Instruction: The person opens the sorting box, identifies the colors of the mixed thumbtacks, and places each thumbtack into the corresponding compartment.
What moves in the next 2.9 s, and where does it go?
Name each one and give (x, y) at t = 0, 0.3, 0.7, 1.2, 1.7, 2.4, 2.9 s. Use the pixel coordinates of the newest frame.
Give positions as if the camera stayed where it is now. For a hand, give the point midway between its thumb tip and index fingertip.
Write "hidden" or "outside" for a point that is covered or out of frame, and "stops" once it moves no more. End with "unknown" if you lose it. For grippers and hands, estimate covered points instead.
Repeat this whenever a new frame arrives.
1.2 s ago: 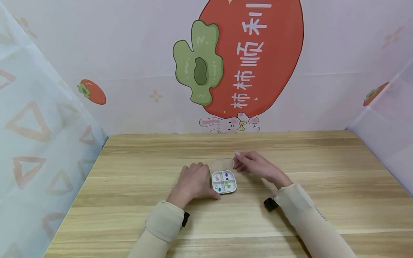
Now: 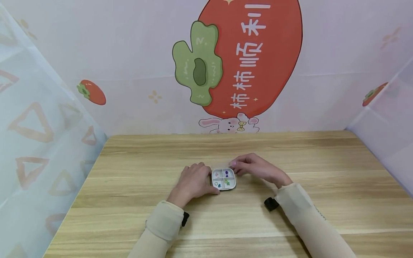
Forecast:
right hand: (228, 167) (228, 170) (228, 173) (226, 176) (225, 179) (225, 180) unknown

